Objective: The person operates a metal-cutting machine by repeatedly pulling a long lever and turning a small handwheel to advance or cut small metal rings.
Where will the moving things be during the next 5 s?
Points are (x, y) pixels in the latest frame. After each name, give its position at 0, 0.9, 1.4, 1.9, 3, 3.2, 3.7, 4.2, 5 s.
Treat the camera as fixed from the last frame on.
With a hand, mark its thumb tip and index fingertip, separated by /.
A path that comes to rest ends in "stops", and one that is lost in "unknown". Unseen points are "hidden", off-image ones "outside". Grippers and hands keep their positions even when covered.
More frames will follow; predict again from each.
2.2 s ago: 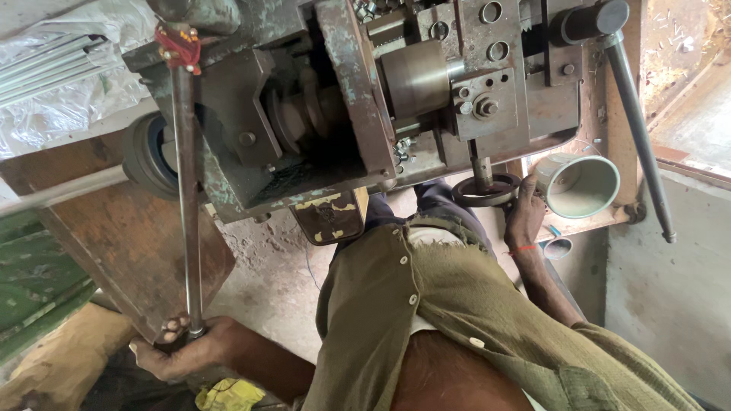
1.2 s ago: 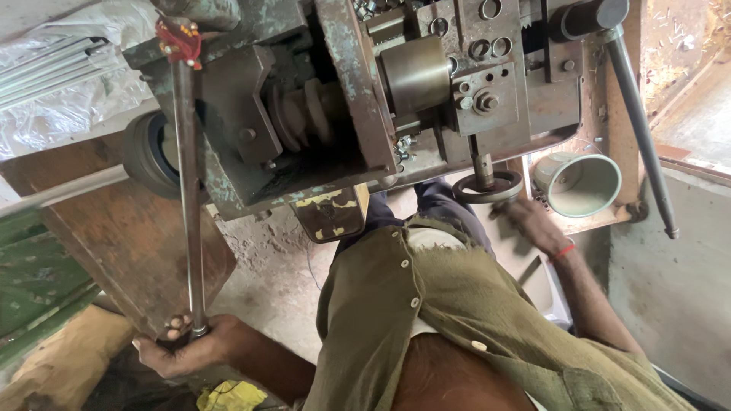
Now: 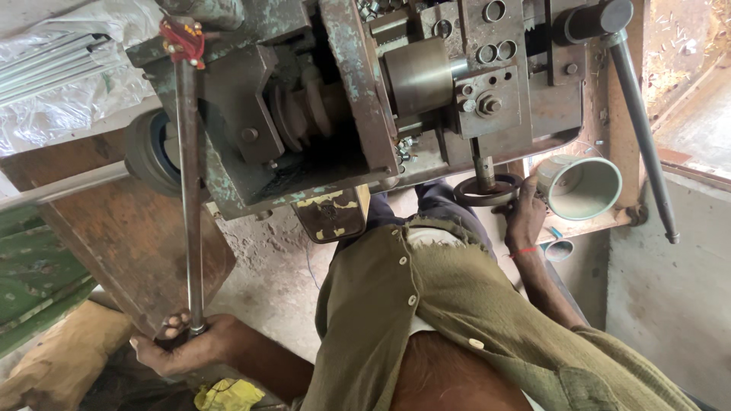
left hand: (135, 347)/(151, 334) (142, 347)/(140, 333) (185, 317)/(160, 339) (147, 351)/(138, 336) (163, 343)/(144, 336) (151, 345)/(134, 344) (165, 321)/(140, 331) (137, 353)/(141, 334) (147, 348)/(146, 337)
right hand: (536, 179)/(504, 183) (504, 187)/(502, 196) (479, 193)/(480, 191) (464, 208)/(464, 217) (473, 192)/(473, 187) (499, 208)/(488, 214) (456, 202)/(456, 194) (484, 196)/(474, 211) (540, 177)/(511, 203)

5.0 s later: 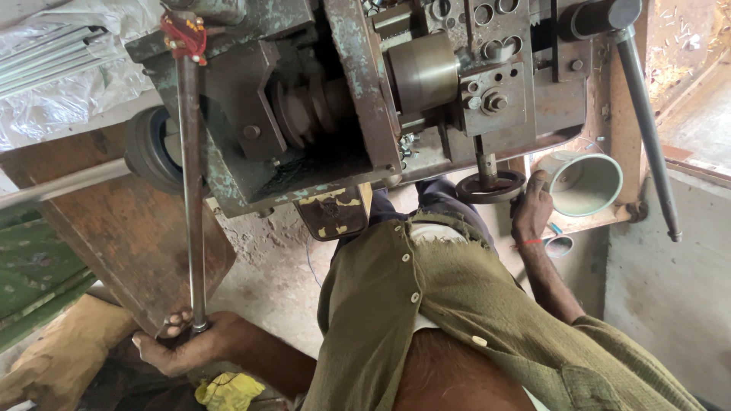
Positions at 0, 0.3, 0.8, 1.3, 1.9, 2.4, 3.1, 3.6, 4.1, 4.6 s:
left hand: (147, 345)/(145, 334) (164, 323)/(136, 336) (175, 334)/(153, 344) (143, 348)/(143, 326) (141, 351)/(140, 327) (145, 347)/(147, 329) (176, 333)/(157, 332) (142, 350)/(141, 328) (144, 344)/(143, 329) (148, 348)/(137, 327)
right hand: (545, 174)/(515, 200) (460, 191)/(460, 192) (479, 188)/(477, 189) (501, 189)/(497, 192) (550, 174)/(512, 183) (546, 179)/(511, 193) (477, 194)/(473, 192) (508, 191)/(505, 179) (542, 175)/(511, 178) (503, 189)/(485, 193)

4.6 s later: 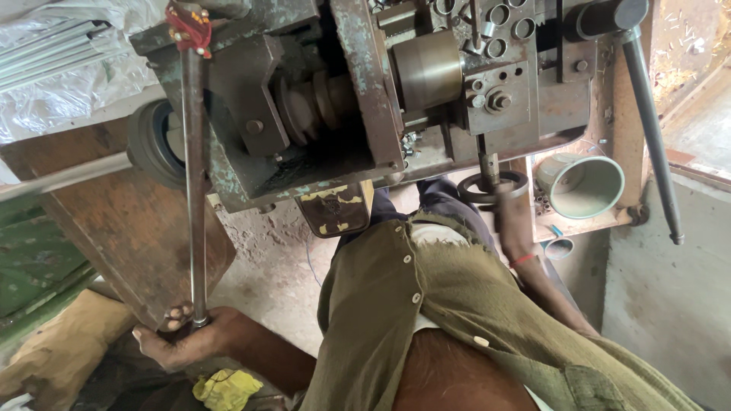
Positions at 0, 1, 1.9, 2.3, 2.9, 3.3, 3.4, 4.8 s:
left hand: (146, 345)/(134, 324) (134, 344)/(139, 325) (134, 341)/(148, 329) (162, 324)/(136, 330) (180, 318)/(151, 338) (136, 340)/(145, 326) (135, 341)/(145, 327) (145, 346)/(134, 323)
right hand: (503, 188)/(485, 193) (480, 207)/(474, 203) (542, 176)/(506, 194) (482, 194)/(472, 211) (481, 193)/(480, 194) (499, 198)/(492, 190) (509, 188)/(505, 181) (499, 185)/(502, 184)

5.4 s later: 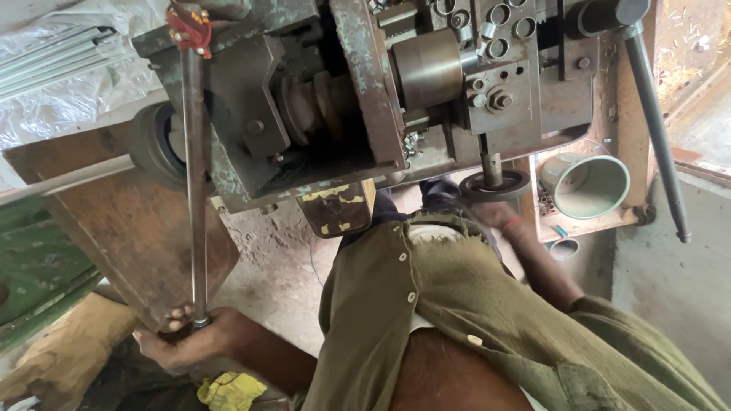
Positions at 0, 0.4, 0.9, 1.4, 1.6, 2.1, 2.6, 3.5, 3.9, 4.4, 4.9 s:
left hand: (157, 328)/(130, 333) (141, 348)/(141, 327) (139, 341)/(149, 326) (154, 340)/(136, 326) (146, 345)/(132, 327) (184, 311)/(157, 332) (142, 346)/(135, 323) (148, 344)/(134, 333) (146, 346)/(138, 327) (177, 326)/(152, 341) (147, 345)/(142, 328)
right hand: (464, 193)/(465, 193) (463, 200)/(466, 191) (546, 174)/(512, 194) (490, 194)/(482, 201) (481, 187)/(477, 183) (494, 191)/(484, 184) (479, 195)/(474, 188) (541, 174)/(512, 202) (469, 190)/(475, 190) (496, 195)/(488, 189) (495, 191)/(491, 180)

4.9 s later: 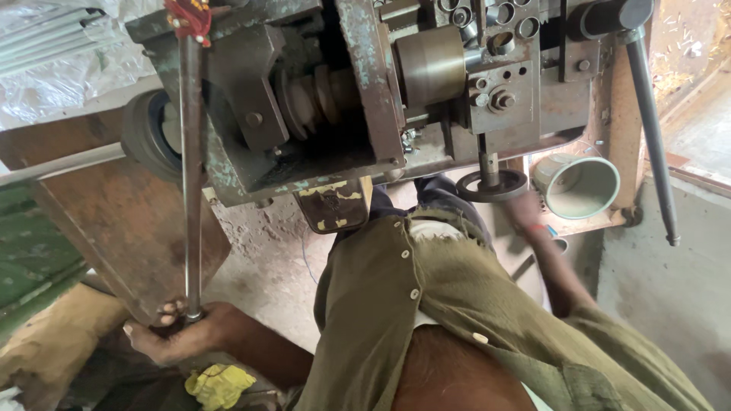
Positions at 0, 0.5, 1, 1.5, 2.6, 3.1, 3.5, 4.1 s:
left hand: (144, 336)/(139, 319) (146, 332)/(134, 320) (137, 332)/(150, 317) (143, 334)/(132, 317) (137, 336)/(140, 316) (132, 333)/(152, 323) (140, 336)/(143, 316) (178, 307)/(149, 329)
right hand: (497, 192)/(494, 181) (544, 178)/(510, 179) (524, 188)/(499, 199) (496, 221)/(481, 224) (523, 183)/(495, 195) (545, 175)/(512, 184) (455, 189)/(459, 190) (494, 196)/(487, 188)

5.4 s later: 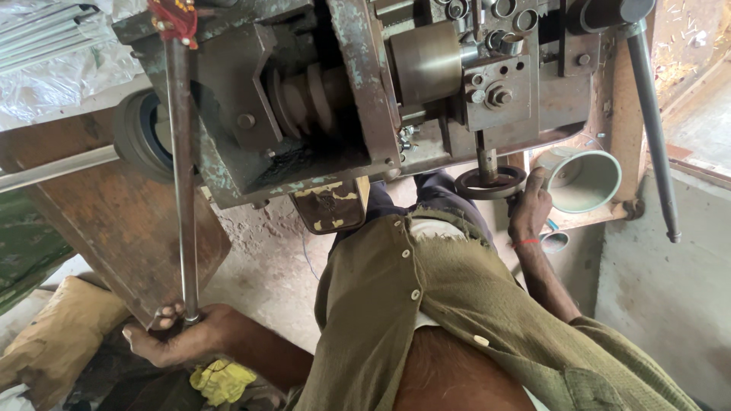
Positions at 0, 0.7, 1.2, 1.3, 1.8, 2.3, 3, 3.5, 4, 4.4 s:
long steel lever with red pivot: (184, 175) (187, 176) (186, 171) (185, 172) (181, 174) (182, 173) (198, 170) (188, 171) stops
left hand: (134, 337)/(143, 322) (143, 338)/(130, 320) (169, 304)/(134, 330) (170, 302)/(135, 329) (155, 326)/(133, 331) (137, 343)/(129, 320) (172, 298)/(140, 322) (156, 308)/(124, 324) (150, 313)/(120, 330) (148, 330)/(126, 320)
right hand: (544, 170)/(510, 195) (509, 203)/(492, 207) (462, 194)/(461, 183) (486, 200)/(480, 186) (524, 176)/(500, 182) (547, 167)/(512, 193) (468, 198)/(468, 198) (492, 199)/(482, 191) (529, 173)/(502, 183) (547, 167)/(511, 179)

